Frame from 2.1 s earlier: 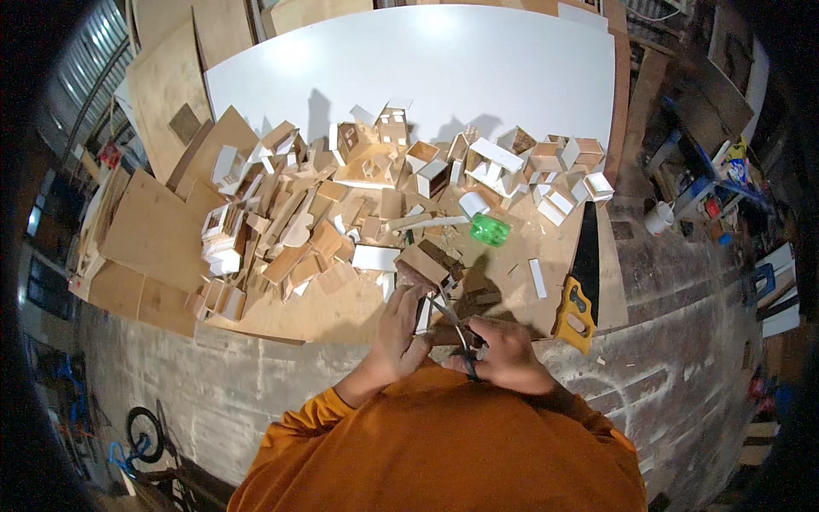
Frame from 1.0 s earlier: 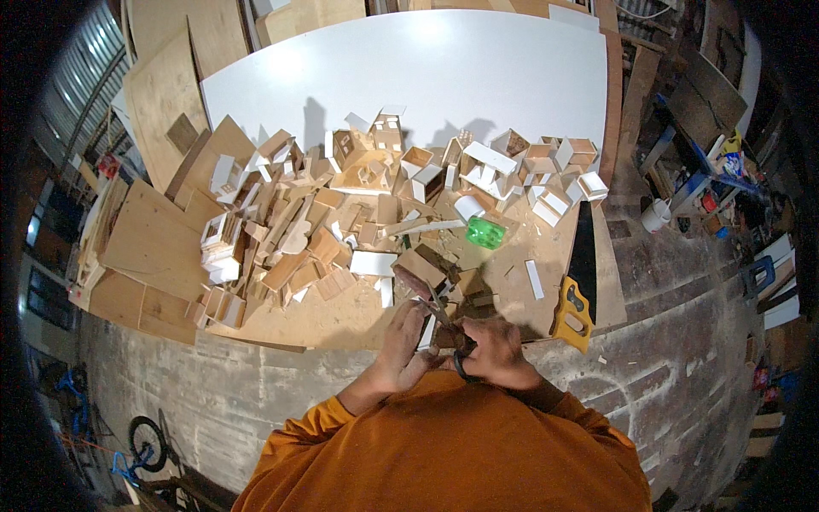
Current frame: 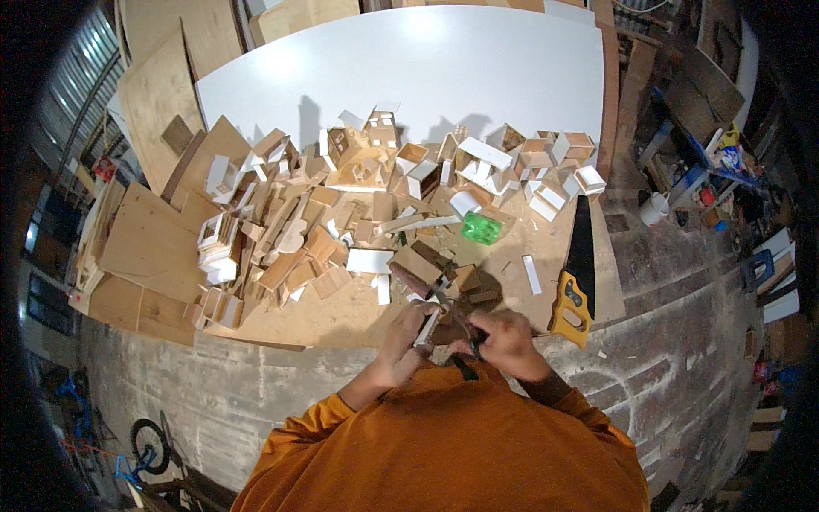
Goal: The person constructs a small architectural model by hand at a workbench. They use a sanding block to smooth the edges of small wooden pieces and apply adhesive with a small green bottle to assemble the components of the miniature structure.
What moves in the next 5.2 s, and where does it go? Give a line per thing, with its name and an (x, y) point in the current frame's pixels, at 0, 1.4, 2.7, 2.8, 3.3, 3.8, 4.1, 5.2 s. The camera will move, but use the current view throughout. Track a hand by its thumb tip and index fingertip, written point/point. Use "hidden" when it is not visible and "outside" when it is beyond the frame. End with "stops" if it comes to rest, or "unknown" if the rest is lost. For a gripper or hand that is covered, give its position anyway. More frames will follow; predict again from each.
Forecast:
black-handled scissors: (463, 325) (529, 267) stops
dark reddish-brown sanding block: (407, 278) (407, 278) (371, 322) (381, 278) (366, 325) (405, 244) (410, 264) (377, 324)
small white-faced plywood square: (426, 328) (385, 315) (376, 302) (376, 301) (372, 298) (368, 295) (356, 293) hidden
left hand: (433, 346)/(434, 306) (396, 320)/(399, 303) (383, 294)/(387, 286) (387, 301)/(388, 293) (380, 294)/(380, 282) (387, 295)/(388, 287) (365, 294)/(380, 281) (401, 313)/(397, 285)
right hand: (459, 351)/(471, 319) (427, 281)/(434, 251) (368, 335)/(355, 293) (378, 296)/(370, 253) (368, 338)/(353, 297) (402, 257)/(398, 228) (411, 272)/(404, 244) (381, 327)/(360, 295)

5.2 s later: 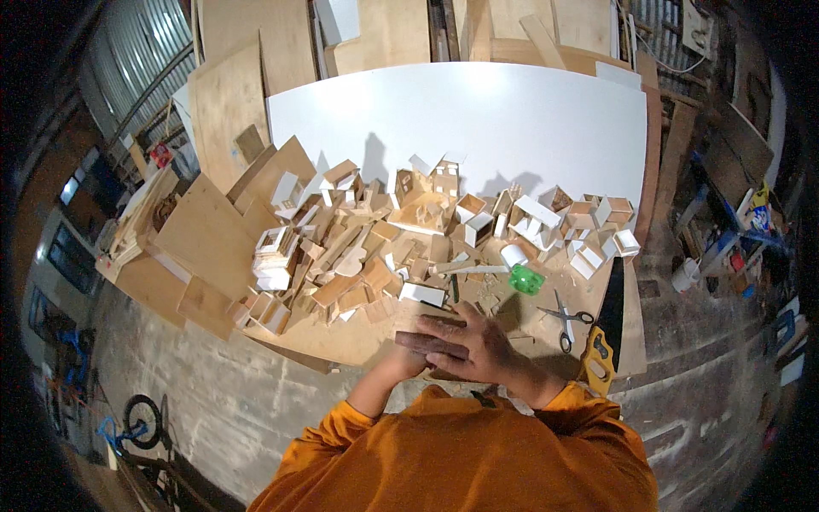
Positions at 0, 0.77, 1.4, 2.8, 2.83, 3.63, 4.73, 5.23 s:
dark reddish-brown sanding block: (430, 346) (452, 331) (447, 345) (457, 311) (449, 324) (469, 310) (431, 358) (434, 315)
small white-faced plywood square: hidden (434, 342) hidden (437, 332) (431, 335) (430, 313) hidden (423, 333)
left hand: (450, 341)/(451, 315) (450, 349)/(457, 328) (455, 365)/(462, 345) (446, 336)/(448, 328) (444, 333)/(446, 325) (410, 306)/(435, 294) (444, 332)/(448, 319) (432, 337)/(435, 324)
right hand: (434, 348)/(423, 315) (451, 342)/(447, 306) (446, 358)/(441, 322) (450, 331)/(449, 296) (444, 340)/(442, 305) (468, 333)/(473, 297) (439, 355)/(437, 319) (429, 337)/(421, 306)

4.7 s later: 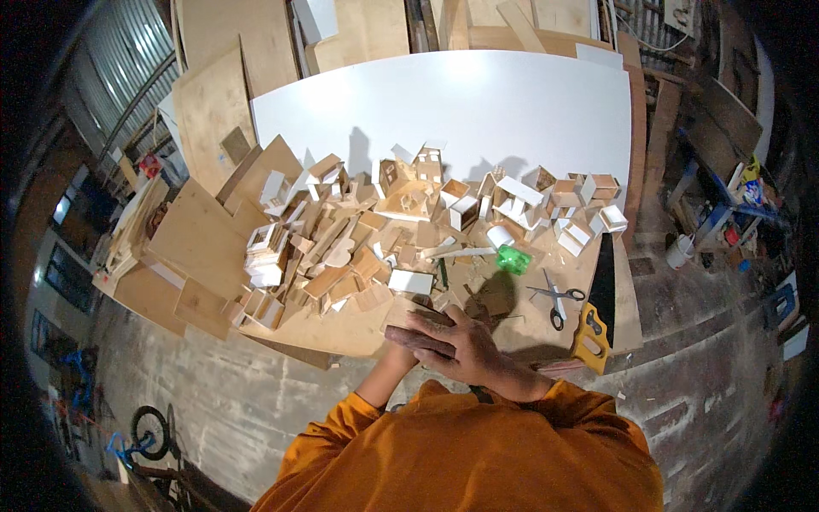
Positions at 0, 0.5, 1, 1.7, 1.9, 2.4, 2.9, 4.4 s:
dark reddish-brown sanding block: (420, 342) (420, 298) (409, 327) (457, 282) (451, 297) (436, 312) (429, 304) (419, 304)
small white-faced plywood square: hidden (413, 320) (409, 313) (404, 301) (408, 304) (408, 311) (416, 322) (410, 324)
left hand: (433, 316)/(436, 304) (422, 323)/(424, 310) (423, 321)/(423, 308) (414, 296)/(425, 297) (389, 293)/(420, 293) (421, 316)/(428, 301) (432, 318)/(436, 308) (424, 321)/(426, 316)
right hand: (428, 338)/(423, 303) (416, 321)/(407, 290) (410, 327)/(402, 297) (463, 282)/(449, 266) (457, 299)/(448, 281) (437, 318)/(436, 283) (425, 324)/(416, 293) (422, 313)/(411, 287)

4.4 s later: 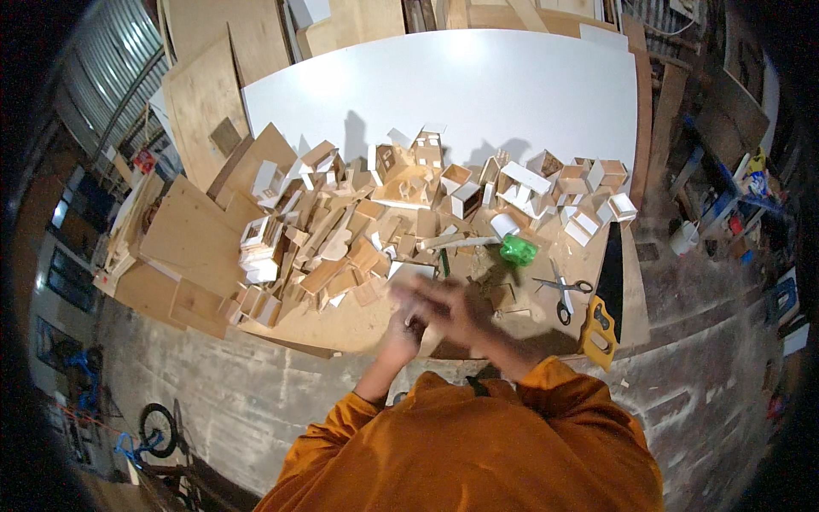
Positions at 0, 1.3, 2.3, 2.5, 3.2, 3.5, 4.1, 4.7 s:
dark reddish-brown sanding block: (420, 301) (556, 307) (495, 297) (464, 332) (477, 305) (483, 283) (502, 274) (501, 291)
small white-faced plywood square: hidden hidden (479, 316) (477, 313) (470, 304) (467, 300) (452, 292) (468, 294)
left hand: (425, 316)/(427, 311) (503, 311)/(502, 280) (495, 318)/(492, 304) (485, 322)/(484, 308) (481, 305)/(475, 298) (476, 300)/(473, 294) (454, 291)/(469, 277) (452, 296)/(471, 286)
right hand: (423, 310)/(410, 284) (556, 313)/(558, 294) (486, 315)/(483, 283) (469, 336)/(466, 302) (473, 312)/(474, 276) (469, 306)/(470, 271) (508, 279)/(499, 252) (500, 303)/(507, 270)

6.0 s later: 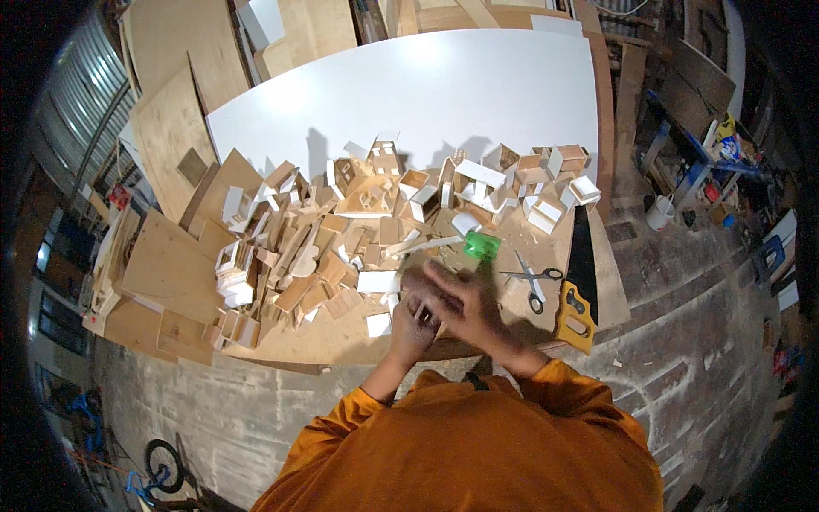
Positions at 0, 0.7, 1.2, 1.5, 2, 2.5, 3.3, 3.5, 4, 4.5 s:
dark reddish-brown sanding block: (431, 291) (451, 314) (443, 313) (448, 311) (454, 298) (445, 297) (413, 307) (456, 263) (424, 314) (419, 276)
small white-faced plywood square: (421, 311) (398, 295) (423, 315) (426, 316) (435, 306) (431, 311) (420, 299) (416, 295) (411, 322) (408, 299)
left hand: (443, 313)/(435, 296) (380, 283)/(403, 272) (409, 294)/(433, 287) (412, 297)/(432, 292) (438, 314)/(446, 300) (442, 313)/(444, 310) (427, 302)/(427, 293) (412, 287)/(429, 291) (405, 286)/(417, 293) (389, 284)/(409, 292)
right hand: (426, 311)/(422, 280) (450, 320)/(449, 290) (446, 322)/(447, 286) (442, 326)/(452, 282) (448, 316)/(453, 273) (441, 313)/(444, 278) (413, 312)/(414, 279) (450, 269)/(449, 247) (425, 316)/(425, 278) (416, 294)/(408, 261)

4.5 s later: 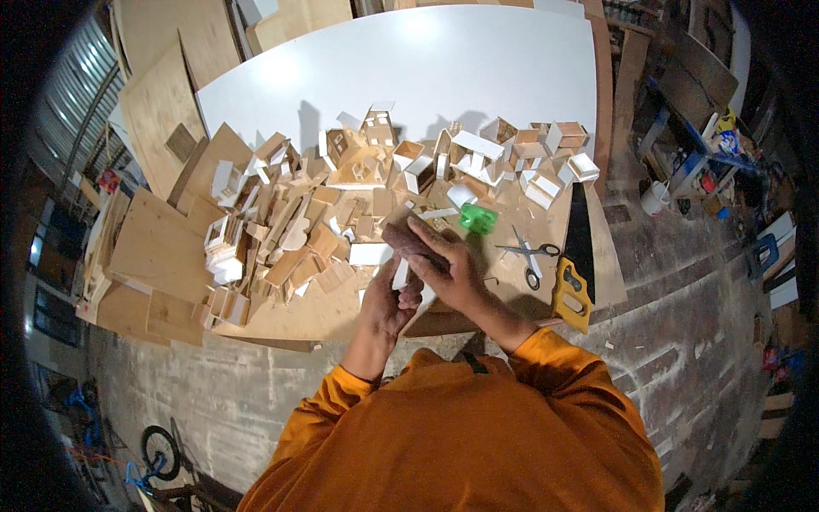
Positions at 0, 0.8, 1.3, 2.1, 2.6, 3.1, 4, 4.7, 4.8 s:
dark reddish-brown sanding block: (415, 248) (502, 257) (509, 265) (446, 275) (422, 289) (449, 248) (461, 255) (454, 275) (448, 284)
small white-faced plywood square: (402, 273) (383, 289) (372, 299) stops
small white-faced plywood square: (429, 293) (429, 293) hidden hidden hidden (429, 267) (423, 262) (441, 293) (436, 298)
left hand: (383, 257)/(403, 265) (393, 289)/(377, 267) (450, 307)/(446, 274) (455, 279)/(453, 272) (440, 281)/(442, 272) (440, 273)/(437, 266) (429, 266)/(430, 249) (461, 301)/(458, 283) (461, 300)/(457, 282)
right hand: (411, 267)/(403, 232) (500, 263)/(503, 244) (505, 275)/(510, 252) (444, 284)/(443, 250) (431, 282)/(429, 249) (442, 259)/(442, 234) (464, 260)/(455, 234) (447, 295)/(448, 262) (447, 295)/(448, 261)

